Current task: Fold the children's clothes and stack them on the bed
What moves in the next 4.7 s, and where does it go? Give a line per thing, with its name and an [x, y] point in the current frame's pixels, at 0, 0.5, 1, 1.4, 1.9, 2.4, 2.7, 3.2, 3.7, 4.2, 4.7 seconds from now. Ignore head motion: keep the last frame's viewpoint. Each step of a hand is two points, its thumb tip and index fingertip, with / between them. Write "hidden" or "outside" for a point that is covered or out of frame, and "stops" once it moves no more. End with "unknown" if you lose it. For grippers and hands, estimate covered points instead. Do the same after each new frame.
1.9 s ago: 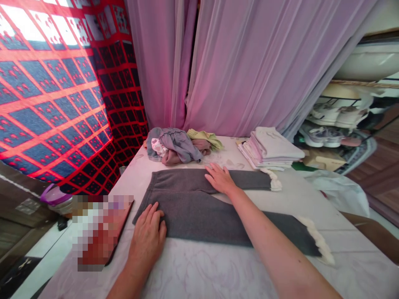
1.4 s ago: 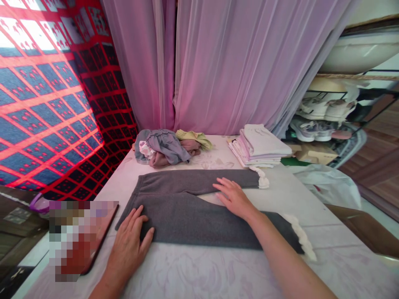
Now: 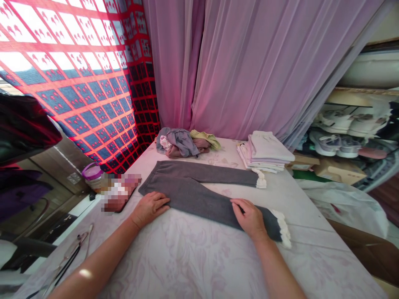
gray children's pants with white lace cuffs: [199, 192] [199, 191] [205, 177] [199, 174] [212, 182] [212, 197] [213, 198] [213, 198] [213, 198] [213, 198] hidden
left hand: [168, 206]/[171, 202] [154, 201]/[165, 199] [158, 165]/[160, 165] [166, 162]/[166, 164] [157, 161]/[159, 161] [170, 178]/[171, 179] [191, 199]/[196, 194] [199, 201]/[204, 195] [204, 206]/[207, 198] [206, 212]/[208, 197] [206, 213]/[208, 197]
right hand: [235, 204]/[228, 202] [255, 232]/[243, 219] [258, 179]/[252, 177] [244, 173]/[241, 171] [283, 181]/[280, 181] [266, 193]/[262, 190] [251, 188]/[247, 188] [203, 223]/[205, 210] [196, 224]/[200, 223] [201, 226]/[200, 223] unknown

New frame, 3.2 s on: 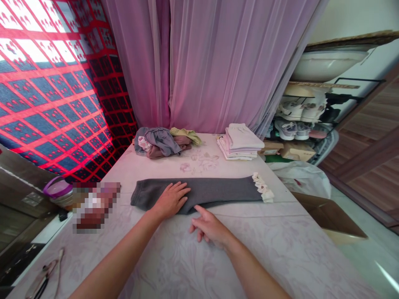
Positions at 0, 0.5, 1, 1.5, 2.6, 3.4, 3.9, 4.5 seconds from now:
left hand: [185, 198]/[189, 191] [190, 202]/[193, 193] [193, 207]/[193, 193] [193, 209]/[194, 192] [193, 208]/[193, 192] [193, 209]/[193, 195] [195, 206]/[196, 206] [194, 197]/[193, 187]
right hand: [190, 219]/[192, 206] [183, 221]/[187, 220] [189, 223]/[188, 220] unknown

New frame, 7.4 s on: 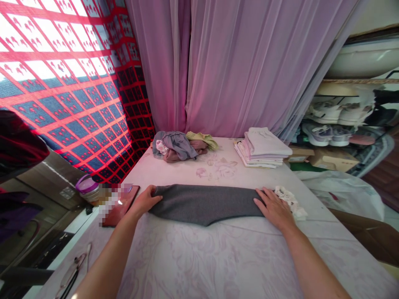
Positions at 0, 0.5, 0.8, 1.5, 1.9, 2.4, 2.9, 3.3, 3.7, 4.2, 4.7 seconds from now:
left hand: [165, 195]/[159, 191] [164, 183]/[161, 184] [162, 181]/[160, 175] [186, 195]/[186, 185] [186, 198]/[185, 185] [185, 197]/[185, 184] [199, 203]/[199, 192] [205, 212]/[203, 204] [205, 212]/[203, 214] [205, 209]/[204, 212] [205, 212]/[209, 205]
right hand: [256, 198]/[256, 190] [256, 198]/[255, 190] [257, 198]/[256, 190] [258, 198]/[256, 190] [241, 193]/[240, 185] [240, 198]/[240, 188] [256, 199]/[255, 191] [260, 202]/[256, 199] [246, 206]/[242, 207] stops

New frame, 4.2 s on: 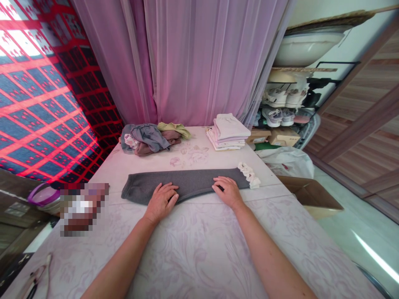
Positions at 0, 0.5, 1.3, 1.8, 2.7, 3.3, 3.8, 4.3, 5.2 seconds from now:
left hand: [177, 195]/[177, 199] [178, 198]/[182, 191] [176, 199]/[182, 191] [176, 200]/[182, 191] [177, 201]/[182, 190] [176, 199]/[181, 190] [176, 199]/[180, 189] stops
right hand: [214, 185]/[214, 188] [215, 184]/[213, 187] [215, 185]/[214, 188] [216, 187]/[214, 187] [218, 185]/[215, 185] [217, 184]/[215, 184] [218, 184]/[215, 184] [219, 183]/[216, 179] [241, 177]/[241, 170]

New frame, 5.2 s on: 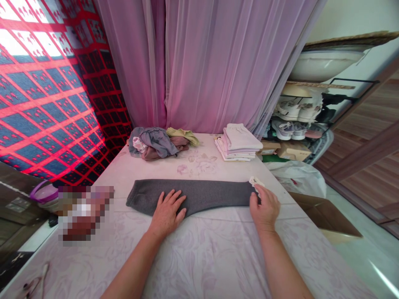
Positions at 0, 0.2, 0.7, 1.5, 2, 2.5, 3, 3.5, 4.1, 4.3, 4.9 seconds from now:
gray children's pants with white lace cuffs: [197, 194] [196, 194] [196, 194] [194, 194] [190, 196] [197, 194] [195, 195] [208, 194] [195, 188] stops
left hand: [184, 209]/[186, 197] [184, 209]/[186, 198] [184, 209]/[186, 197] [184, 210]/[186, 197] [184, 210]/[186, 198] [184, 210]/[187, 199] [154, 218]/[158, 212] [145, 191]/[148, 190] [148, 181]/[144, 182] [147, 186]/[144, 186] [143, 183]/[142, 180]
right hand: [253, 193]/[253, 185] [260, 193]/[276, 189] [255, 195]/[265, 199] [237, 184]/[256, 174] [231, 170]/[249, 161] [257, 189]/[270, 187] [258, 189]/[267, 187] [280, 178]/[288, 177] [255, 180]/[258, 180] [250, 176]/[254, 178] [241, 174]/[243, 174]

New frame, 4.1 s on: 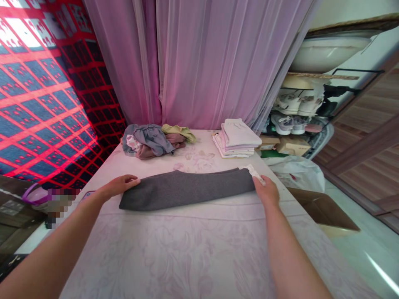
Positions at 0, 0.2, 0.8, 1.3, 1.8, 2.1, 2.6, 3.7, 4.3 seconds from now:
left hand: [142, 182]/[139, 183] [141, 187]/[138, 187] [136, 185]/[136, 180] [139, 185]/[136, 177] [183, 194]/[181, 182] [177, 200]/[177, 187] [153, 210]/[154, 199] [130, 196]/[124, 190] [129, 188]/[124, 182]
right hand: [254, 178]/[257, 177] [249, 174]/[252, 175] [239, 172]/[242, 172] [252, 180]/[262, 180] [203, 196]/[200, 185] [206, 196]/[203, 185] [193, 209]/[188, 207] stops

